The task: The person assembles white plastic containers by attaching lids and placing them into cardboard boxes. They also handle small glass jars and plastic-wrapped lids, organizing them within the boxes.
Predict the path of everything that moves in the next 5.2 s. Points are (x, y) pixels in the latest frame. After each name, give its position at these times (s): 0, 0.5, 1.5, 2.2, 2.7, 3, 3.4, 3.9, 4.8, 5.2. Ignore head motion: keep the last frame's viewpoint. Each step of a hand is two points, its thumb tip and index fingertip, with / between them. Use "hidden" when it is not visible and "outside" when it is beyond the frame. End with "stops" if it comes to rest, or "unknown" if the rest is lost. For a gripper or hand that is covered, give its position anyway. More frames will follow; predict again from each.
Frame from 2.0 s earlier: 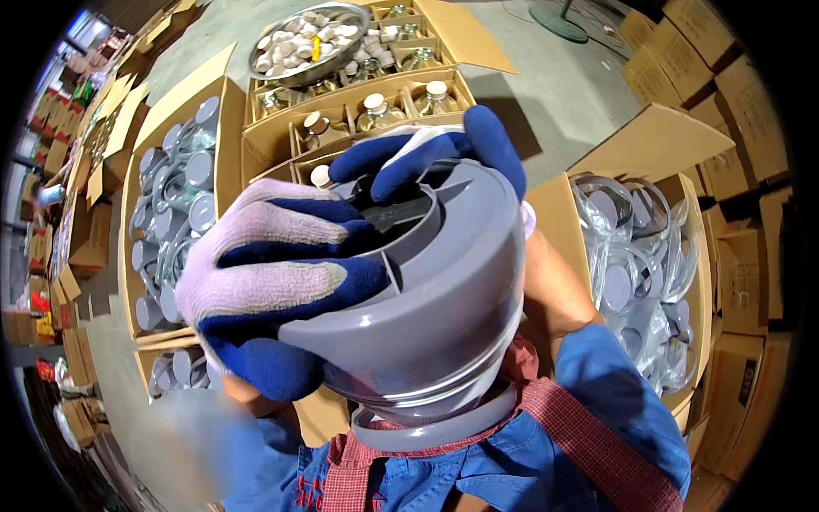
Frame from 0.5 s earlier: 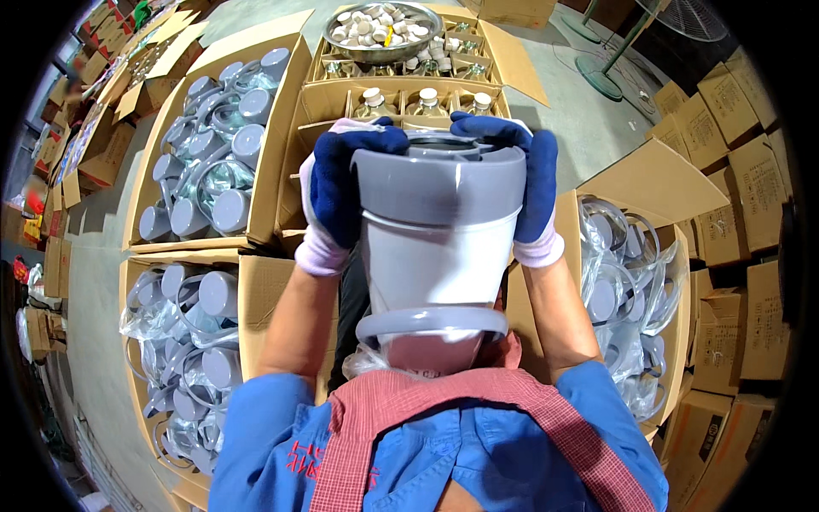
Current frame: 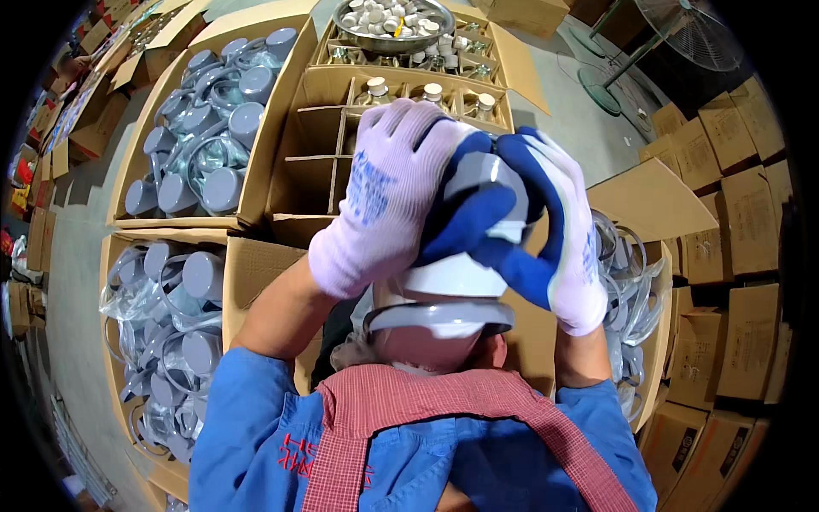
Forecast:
white thermos jug with gray handle: (442, 282) (452, 250) (472, 254) (508, 329) (493, 312) (476, 252) (469, 245) (433, 287) (675, 328) (657, 287)
gray round thermos base cap: (473, 192) (479, 176) (522, 162) (633, 281) (590, 264) (525, 191) (484, 178) (469, 167) (697, 270) hidden
clear plastic bag: (351, 348) (351, 348) (351, 348) (364, 341) (372, 250) (411, 108) (476, 84) (465, 188) (670, 302) (654, 285)
left hand: (475, 199)/(477, 140) (365, 97)/(421, 129) (506, 138)/(529, 110) (386, 276)/(383, 244) (367, 181)/(371, 170) (399, 28)/(415, 23) (371, 151)/(382, 136) (347, 336)/(358, 314) (589, 429)/(624, 412) (529, 312)/(539, 296)
right hand: (488, 243)/(513, 155) (558, 136)/(508, 130) (577, 85)/(519, 93) (649, 270)/(638, 242) (629, 261)/(616, 226) (554, 129)/(556, 135) (530, 106)/(514, 86) (438, 417)/(437, 399) (687, 407)/(676, 400) (694, 295)/(693, 294)

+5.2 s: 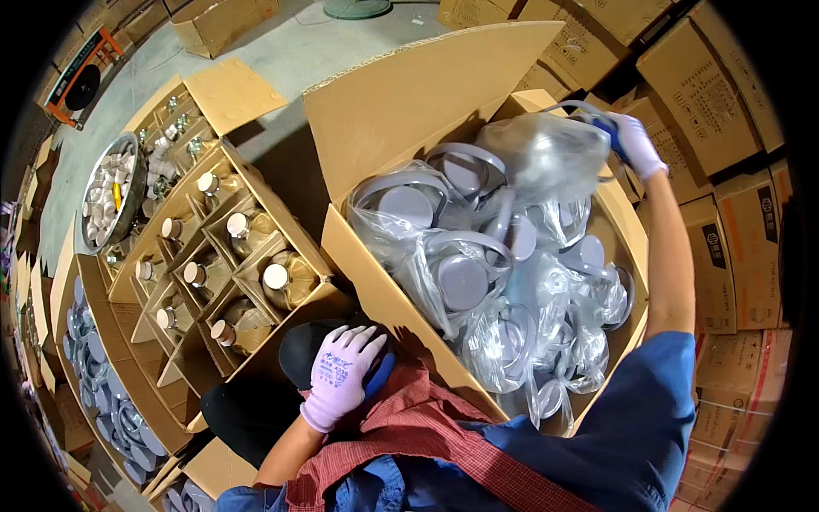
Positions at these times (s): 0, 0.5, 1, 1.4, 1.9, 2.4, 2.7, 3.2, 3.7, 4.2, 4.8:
white thermos jug with gray handle: (544, 156) (559, 227) hidden hidden hidden hidden hidden hidden hidden hidden hidden
clear plastic bag: (540, 156) (559, 231) hidden hidden hidden hidden hidden hidden hidden hidden hidden
white thermos jug with gray handle: (463, 173) (482, 175) (330, 457) (252, 498) (246, 487) (243, 434) (218, 404) (287, 375) stops
gray round thermos base cap: hidden hidden (129, 382) (142, 418) (160, 405) (160, 379) (142, 345) (222, 269) hidden hidden (110, 315)
clear plastic bag: (461, 179) (479, 190) (245, 465) (103, 432) (240, 501) stops
silvered glass thermos liner: (175, 320) (175, 320) (175, 320) (175, 320) (175, 320) (175, 320) (175, 320) (166, 316) (75, 438) (194, 413) (194, 413)
left hand: (384, 362)/(384, 335) (374, 365)/(370, 343) (132, 279)/(155, 239) (111, 403)/(112, 387) (149, 467)/(144, 453) (151, 426)/(124, 387) (97, 336)/(97, 298) (170, 306)/(152, 292) unknown
right hand: (600, 128)/(598, 124) (522, 147)/(518, 129) outside (143, 438)/(119, 407) (138, 382)/(141, 365) (136, 308)/(151, 257) (133, 284)/(132, 267) (214, 218)/(217, 198) (87, 294)/(86, 296) (221, 282)/(200, 264) (120, 263)/(118, 255)

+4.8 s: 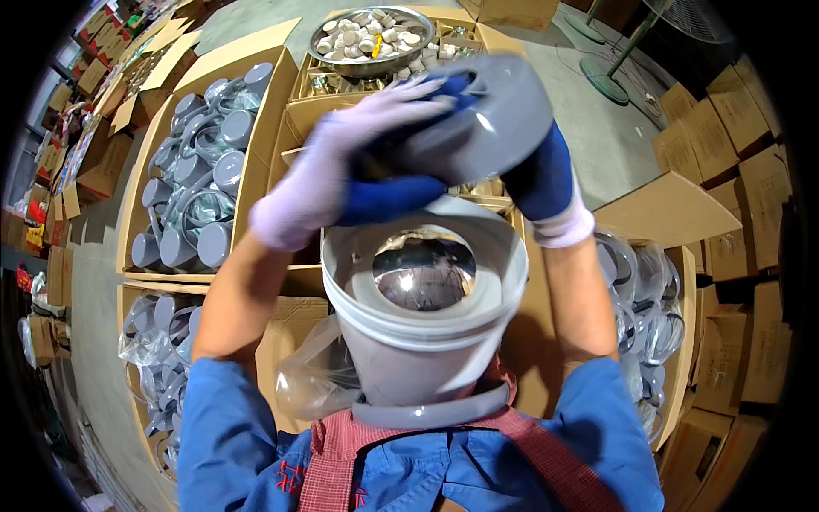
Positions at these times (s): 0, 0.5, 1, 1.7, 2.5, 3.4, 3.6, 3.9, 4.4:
white thermos jug with gray handle: (422, 346) (431, 375) (424, 362) (388, 355) (388, 365) (429, 353) (440, 332) (428, 342) (427, 311)
gray round thermos base cap: (461, 122) (459, 250) (423, 266) (374, 266) (400, 259) (465, 260) (458, 245) (448, 255) (435, 235)
clear plastic bag: (314, 375) (314, 375) (314, 375) (314, 375) (314, 375) (219, 280) (188, 240) (225, 191) (410, 217)
left hand: (430, 190)/(447, 96) (454, 320)/(470, 245) (419, 355)/(404, 247) (292, 258)/(314, 220) (359, 297)/(369, 243) (149, 147)/(163, 135) (206, 83)/(218, 74) (372, 36)/(400, 35) (342, 375)/(349, 360)
right hand: (523, 113)/(483, 97) (535, 157)/(440, 196) (446, 350)/(481, 211) (444, 255)/(440, 210) (501, 163)/(441, 184) (516, 247)/(446, 238) (479, 229)/(460, 207) (391, 115)/(372, 117) (501, 303)/(496, 278)

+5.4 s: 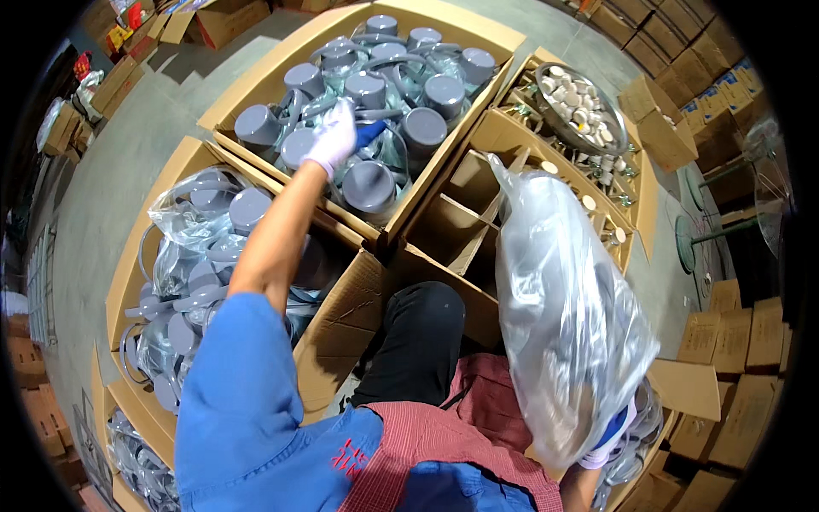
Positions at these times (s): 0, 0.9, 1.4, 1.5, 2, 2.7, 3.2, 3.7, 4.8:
white thermos jug with gray handle: (569, 320) (669, 349) (649, 259) (591, 234) (394, 130) (379, 174) stops
gray round thermos base cap: (544, 211) (661, 198) hidden hidden hidden hidden hidden hidden hidden
clear plastic bag: (569, 314) (669, 351) (648, 252) (582, 227) (374, 134) (377, 178) stops
mint green thermos jug with gray handle: (369, 187) (415, 178) (480, 250) (480, 250) (480, 250) (500, 245) (594, 299) (562, 373) (582, 329)
gray round thermos base cap: hidden (601, 181) hidden hidden hidden (601, 271) (710, 343) (607, 296) (624, 241)
clear plastic bag: hidden (459, 266) (479, 268) (482, 269) (493, 270) (574, 274) (518, 380) (536, 447) (536, 447)
left hand: (378, 124)/(363, 108) (205, 203)/(226, 192) (349, 154)/(361, 143) (334, 147)/(336, 139) (293, 136)/(291, 133) (405, 262)/(400, 240) (291, 310)/(330, 265) (515, 502)/(525, 498) (628, 188)/(635, 177)
right hand: (602, 393)/(606, 379) (661, 466)/(671, 450) (640, 392)/(646, 383) (631, 370)/(636, 363) (492, 51)/(464, 44) (608, 249)/(595, 246) (562, 385)/(555, 369) (663, 293)/(625, 290) (663, 240)/(647, 225)

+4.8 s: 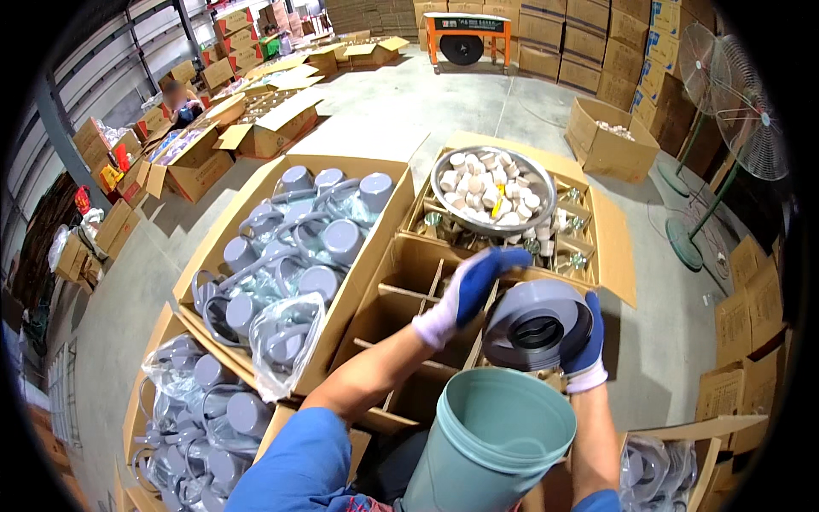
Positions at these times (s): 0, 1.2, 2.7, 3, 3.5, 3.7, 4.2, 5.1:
mint green thermos jug with gray handle: (486, 448) (486, 448) outside (445, 511) (432, 500) (452, 496) outside outside
gray round thermos base cap: (537, 326) (522, 409) (478, 460) (477, 453) (479, 443) (509, 438) (503, 482) outside
clear plastic bag: outside outside outside outside outside outside outside (425, 500)
left hand: (509, 272)/(520, 250) (477, 457)/(518, 416) (432, 436)/(458, 381) (420, 407)/(439, 362) (425, 409)/(444, 391) (436, 422)/(473, 410) (443, 482)/(464, 457) (445, 446)/(453, 447)
right hand: (594, 296)/(561, 293) (609, 355)/(571, 349) (613, 493)/(549, 409) (634, 493)/(547, 423) (617, 474)/(530, 419) (618, 396)/(544, 377) (567, 450)/(519, 437) unknown

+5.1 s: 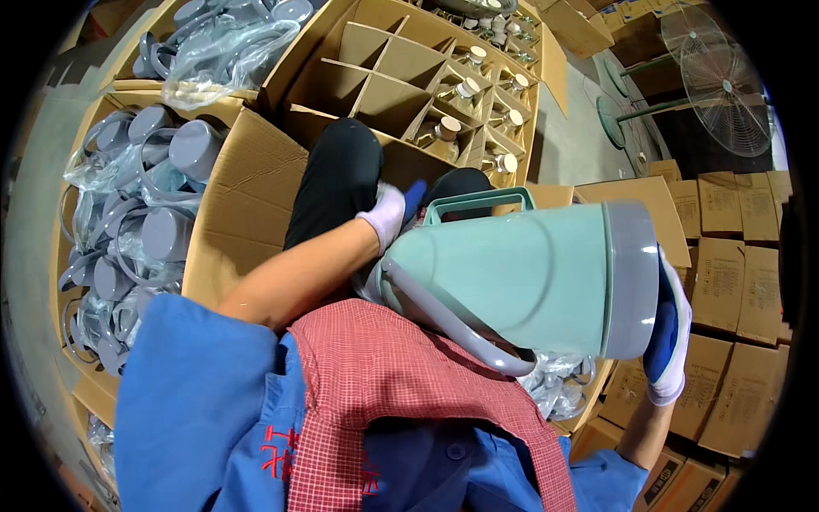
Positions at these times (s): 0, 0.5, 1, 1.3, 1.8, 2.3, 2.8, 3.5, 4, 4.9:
mint green thermos jug with gray handle: (512, 282) (502, 209) (495, 174) (495, 174) (495, 174) (495, 174) (495, 174) (495, 174) (479, 154) (611, 337)
gray round thermos base cap: (631, 279) (597, 177) (562, 100) (562, 100) (562, 100) (562, 100) (562, 100) (562, 100) (520, 90) (650, 284)
clear plastic bag: (377, 262) (380, 55) (450, 17) (442, 43) (451, 38) (415, 103) (479, 36) (497, 151) (485, 128) (589, 224)
left hand: (411, 180)/(416, 186) outside outside outside outside/(509, 0) (324, 78)/(333, 79) (482, 5)/outside (452, 59)/(445, 64) (349, 200)/(372, 190) (555, 202)/(569, 192)
right hand: (657, 295)/(650, 251) (629, 248)/(622, 179) (566, 25)/(548, 25) (552, 43)/(540, 34) (534, 46)/(517, 40) (515, 109)/(518, 107) (534, 36)/(523, 33) (618, 172)/(611, 180) (542, 261)/(549, 210) (574, 450)/(548, 445)

